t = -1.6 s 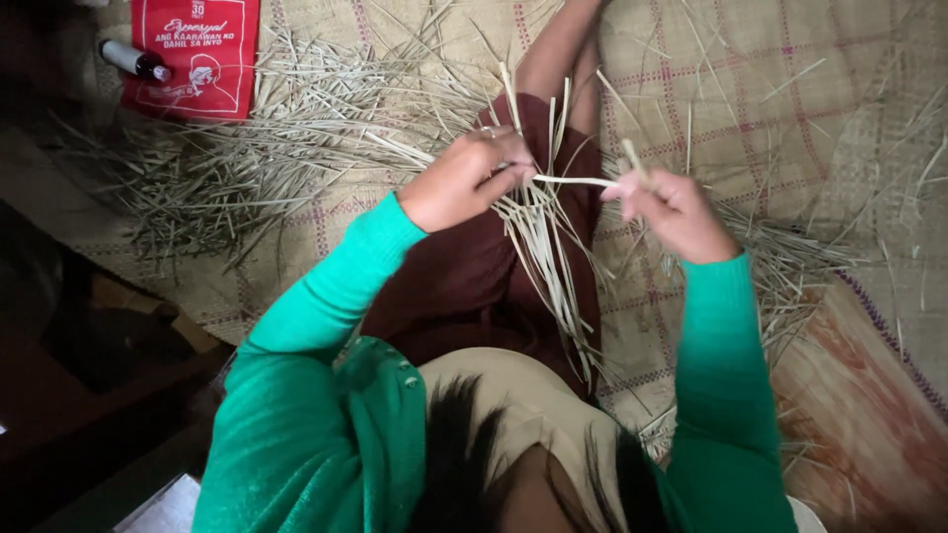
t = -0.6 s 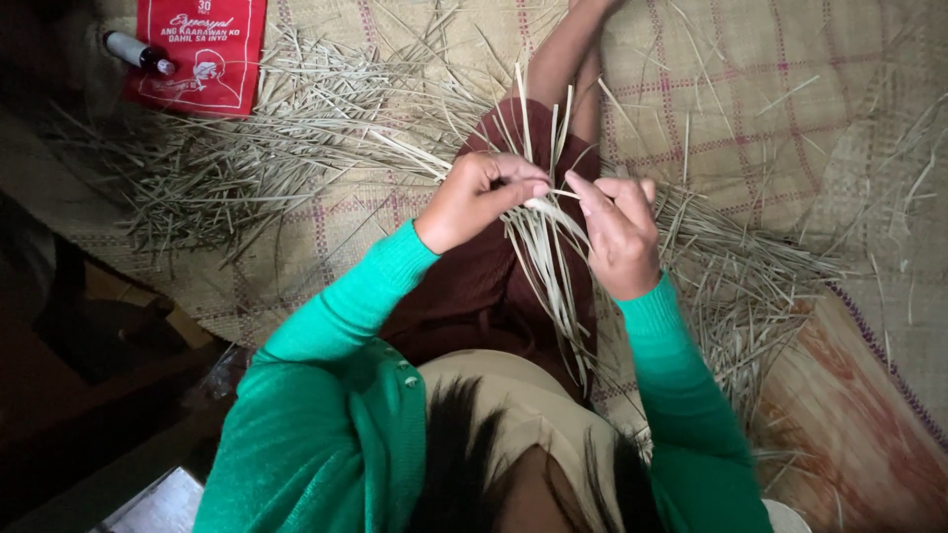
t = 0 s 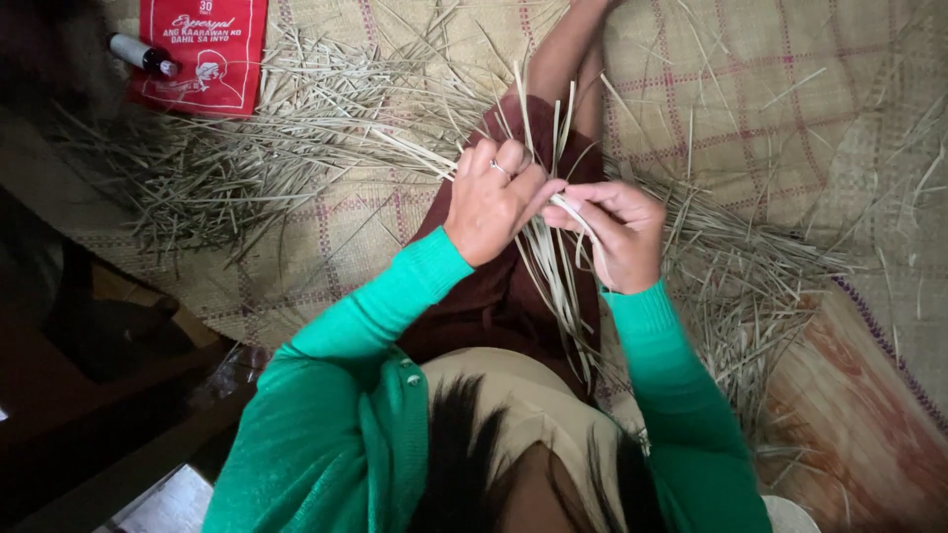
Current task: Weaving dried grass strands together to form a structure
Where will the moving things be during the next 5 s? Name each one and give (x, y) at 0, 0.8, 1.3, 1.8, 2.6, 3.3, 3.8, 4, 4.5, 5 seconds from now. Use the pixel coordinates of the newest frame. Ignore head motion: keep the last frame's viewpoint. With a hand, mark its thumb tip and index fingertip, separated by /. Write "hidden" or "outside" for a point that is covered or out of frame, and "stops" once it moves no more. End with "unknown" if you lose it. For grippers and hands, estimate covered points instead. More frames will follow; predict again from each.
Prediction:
partly woven bundle of dried grass: (539, 207) (546, 213) (532, 194) (546, 198) (527, 202) (542, 197) (524, 205) (524, 208) (510, 213) (519, 216)
left hand: (562, 181)/(538, 179) (553, 206)/(547, 203) (527, 188)/(527, 187) (530, 190)/(532, 195) (488, 201)/(491, 207) (543, 198)/(545, 199) (514, 206)/(506, 191) (511, 213)/(503, 206) (489, 213)/(495, 213) (504, 221)/(505, 218)
right hand: (578, 203)/(574, 194) (572, 217)/(569, 212) (618, 193)/(607, 181) (570, 188)/(569, 173) (734, 172)/(733, 166) (564, 199)/(560, 193) (543, 207)/(541, 189) (544, 212)/(545, 201) (527, 220)/(531, 211) (538, 220)/(541, 213)

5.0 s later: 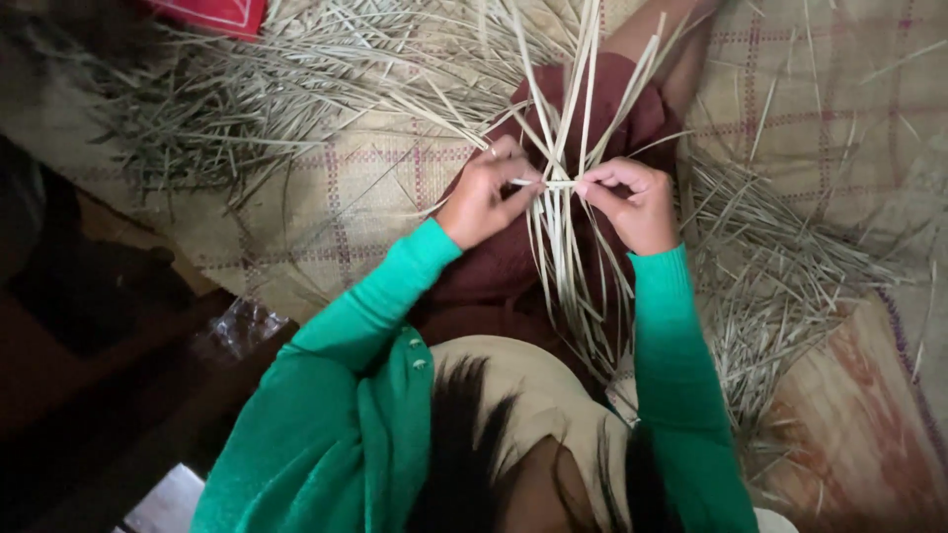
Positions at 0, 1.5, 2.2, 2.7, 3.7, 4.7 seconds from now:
left hand: (540, 191)/(542, 187) (537, 192)/(540, 196) (557, 194)/(549, 190) (559, 194)/(556, 191) (558, 175)/(547, 175) (554, 189)/(555, 183)
right hand: (578, 191)/(583, 184) (540, 210)/(533, 198) (560, 184)/(567, 174) (563, 178)/(565, 174) (574, 181)/(563, 181) (563, 174)/(572, 168)

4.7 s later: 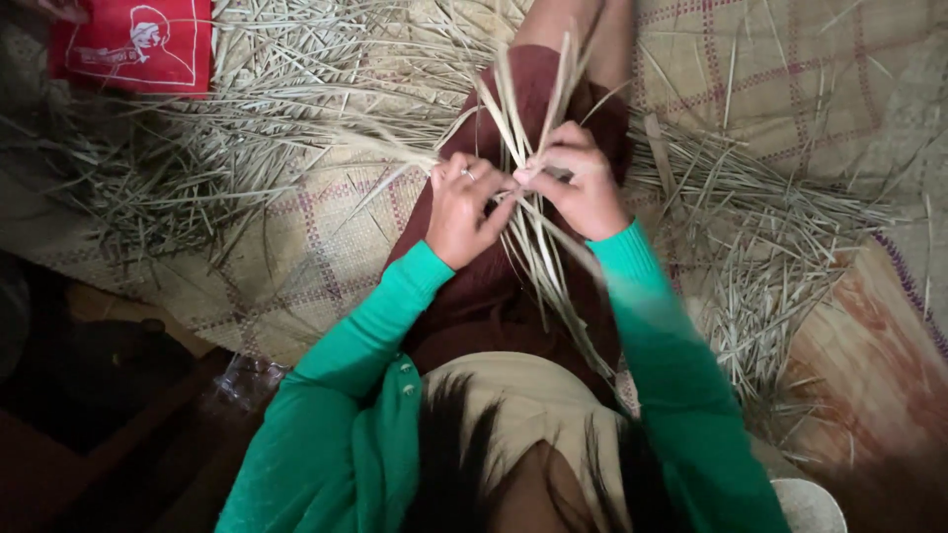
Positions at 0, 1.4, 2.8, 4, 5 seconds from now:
partly woven bundle of dried grass: (521, 188) (547, 200) (533, 183) (538, 192) (532, 181)
left hand: (515, 195)/(514, 188) (531, 190)/(528, 188) (529, 181)/(525, 182) (543, 193)/(534, 193) (528, 177)/(532, 171)
right hand: (522, 177)/(529, 170) (562, 202)/(561, 204) (545, 205)/(544, 200) (609, 133)/(581, 111) (550, 209)/(548, 212)

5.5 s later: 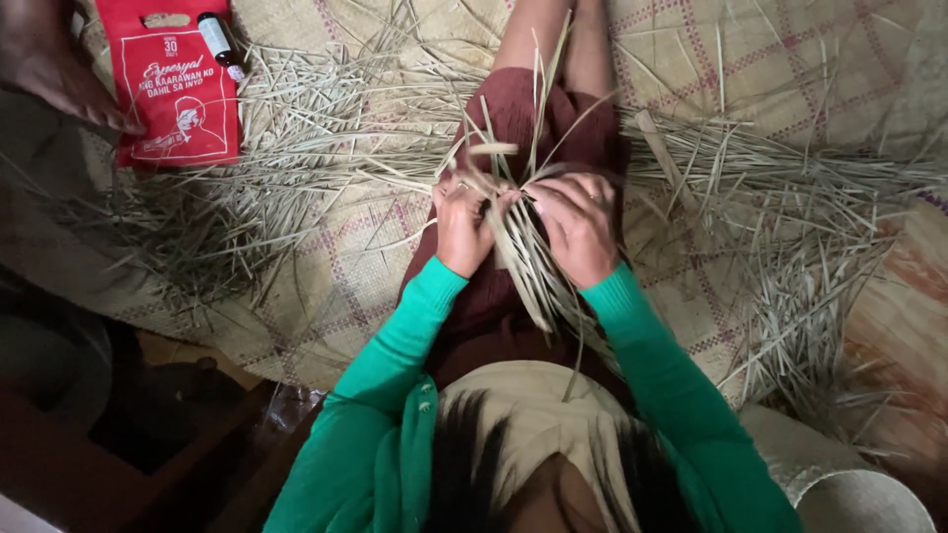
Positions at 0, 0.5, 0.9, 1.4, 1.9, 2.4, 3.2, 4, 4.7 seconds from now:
partly woven bundle of dried grass: (511, 200) (511, 219) (534, 201) (514, 194) (517, 193) (525, 199) (528, 203) (513, 192) (524, 187)
left hand: (519, 196)/(510, 198) (519, 215)/(505, 188) (544, 173)/(533, 149) (458, 133)/(469, 124) (493, 189)/(493, 188) (508, 203)/(519, 194) (517, 209)/(520, 205) (501, 189)/(509, 190) (502, 186)/(502, 183)
right hand: (535, 203)/(522, 188) (530, 214)/(525, 212) (545, 198)/(549, 201) (535, 195)/(547, 192) (539, 190)/(550, 184) (523, 219)/(523, 203) (526, 206)/(533, 201) (487, 218)/(485, 213) (576, 264)/(580, 264)

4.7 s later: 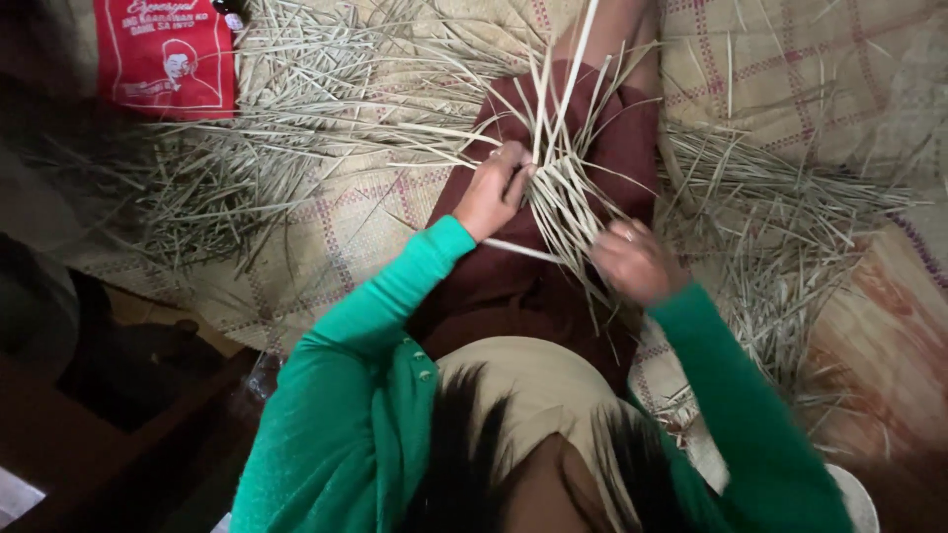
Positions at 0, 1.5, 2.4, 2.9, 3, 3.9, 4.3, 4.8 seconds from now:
partly woven bundle of dried grass: (551, 172) (546, 183) (496, 155) (520, 143) (520, 142) (568, 198) (571, 206) (574, 204)
left hand: (532, 168)/(531, 165) (528, 183)/(531, 179) (472, 121)/(486, 128) (518, 85)/(529, 69) (521, 79)/(530, 37) (569, 182)/(574, 167) (592, 212)/(596, 195) (599, 217)/(611, 206)
right hand: (592, 254)/(594, 255) (539, 217)/(577, 161) (558, 199)/(537, 154) (598, 204)/(584, 148) (601, 247)/(592, 186) (568, 297)/(577, 246) (642, 250)/(652, 237) (658, 243)/(662, 249)

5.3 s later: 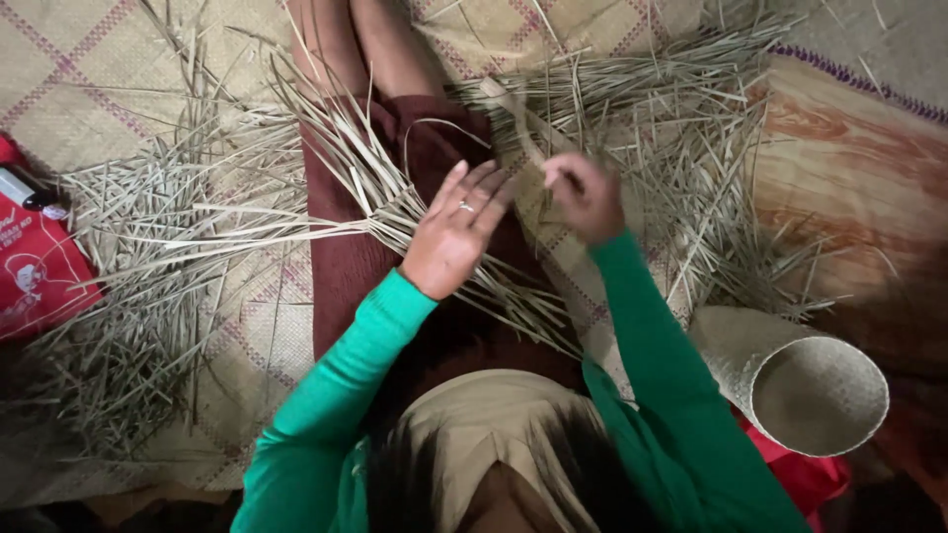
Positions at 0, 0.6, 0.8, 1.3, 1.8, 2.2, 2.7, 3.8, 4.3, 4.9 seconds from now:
single dried grass strand: (530, 145) (522, 217) (518, 222) (523, 246) (419, 158) (418, 164) (459, 232) (625, 122) (621, 157) (615, 220)
left hand: (504, 205)/(514, 183) (507, 216)/(517, 224) (509, 234)/(517, 237) (501, 270)/(502, 290) (409, 182)/(430, 185) (415, 195)/(431, 197) (407, 274)/(416, 268) (186, 193)/(204, 189) unknown
right hand: (551, 169)/(544, 170) (536, 214)/(523, 218) (535, 219)/(520, 226) (551, 215)/(540, 224) (499, 215)/(495, 171) (489, 218)/(470, 210) (601, 161)/(592, 150) (632, 148)/(631, 142) (751, 190)/(750, 187) (627, 224)/(623, 209)

